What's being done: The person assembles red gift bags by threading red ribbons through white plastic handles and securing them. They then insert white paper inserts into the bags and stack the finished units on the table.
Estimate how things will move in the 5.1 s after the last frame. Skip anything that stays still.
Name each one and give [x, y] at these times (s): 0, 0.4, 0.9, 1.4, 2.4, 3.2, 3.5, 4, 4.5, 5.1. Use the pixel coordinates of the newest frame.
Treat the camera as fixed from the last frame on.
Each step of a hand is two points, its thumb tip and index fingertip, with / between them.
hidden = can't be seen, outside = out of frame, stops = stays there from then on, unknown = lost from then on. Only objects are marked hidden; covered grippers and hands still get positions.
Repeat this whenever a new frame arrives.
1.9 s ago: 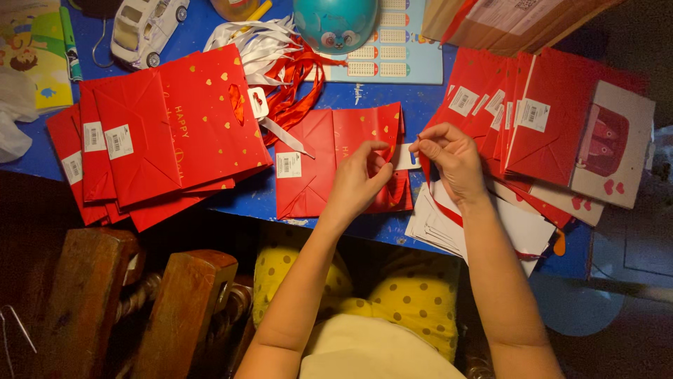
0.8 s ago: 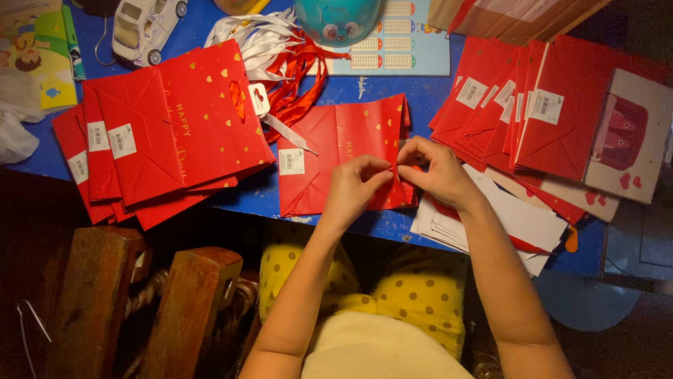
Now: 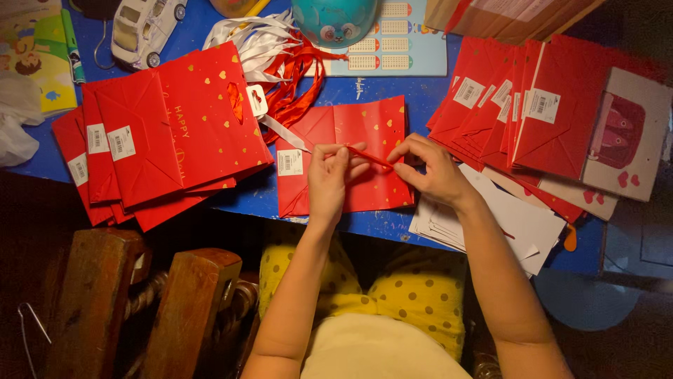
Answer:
red satin ribbon: [368, 157] [355, 149] [357, 147] [363, 163] [382, 174] [382, 175] [386, 158] [400, 152] [399, 149] [388, 152]
left hand: [344, 147]/[347, 146] [308, 132]/[315, 129] [305, 101]/[308, 97] [356, 96]/[362, 91] [392, 132]/[392, 130] [383, 118]/[394, 119] [384, 121]/[394, 122] [389, 128]/[398, 127] [408, 158]/[391, 129] [391, 164]/[386, 146]
right hand: [398, 168]/[394, 161] [403, 167]/[395, 161] [403, 170]/[391, 160] [404, 167]/[393, 149] [413, 146]/[402, 126] [410, 135]/[407, 132] [427, 121]/[422, 123] [468, 111]/[459, 108] [470, 116]/[458, 120] [403, 160]/[405, 169]

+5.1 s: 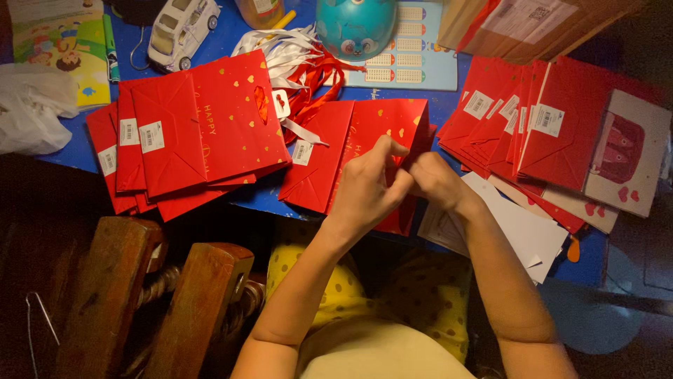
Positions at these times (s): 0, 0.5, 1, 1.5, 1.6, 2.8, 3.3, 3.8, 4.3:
red gift bag with gold hearts: [357, 163] [355, 165] [386, 180] [382, 164] [384, 166] [357, 187] [360, 185] [354, 181] [354, 180]
red satin ribbon: [397, 160] [419, 177] [444, 197] hidden hidden hidden hidden hidden hidden
red satin ribbon: hidden hidden hidden hidden hidden [329, 89] [411, 83] [491, 211] [427, 233]
left hand: [401, 171]/[397, 153] [381, 161]/[380, 145] [442, 217]/[433, 208] [411, 201]/[406, 198] [402, 185]/[397, 183] [396, 170]/[390, 165] [395, 169]/[392, 166] [417, 229]/[398, 179] [393, 199]/[395, 199]
right hand: [411, 169]/[412, 179] [453, 179]/[438, 166] [466, 180]/[454, 171] [447, 206]/[426, 201] [445, 215]/[422, 212] [332, 71]/[346, 72] [501, 53]/[510, 49] [544, 182]/[553, 182] [422, 199]/[419, 192]

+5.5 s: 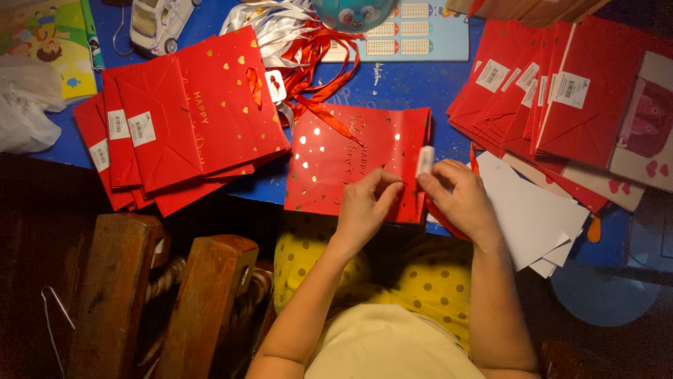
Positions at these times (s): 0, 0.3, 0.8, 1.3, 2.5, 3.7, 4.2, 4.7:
red satin ribbon: [444, 221] [396, 174] [373, 159] [392, 180] [394, 178] [398, 174] [408, 163] [421, 161]
left hand: [398, 184]/[397, 182] [371, 169]/[374, 168] [324, 136]/[328, 133] [399, 144]/[401, 139] [405, 151]/[400, 151] [401, 147]/[400, 138] [407, 146]/[411, 146] [423, 163]/[415, 148]
right hand: [420, 177]/[425, 177] [419, 179]/[427, 174] [419, 180]/[428, 162] [417, 182]/[424, 147] [419, 187]/[420, 154] [440, 142]/[437, 143] [471, 136]/[463, 135] [475, 136]/[469, 133]

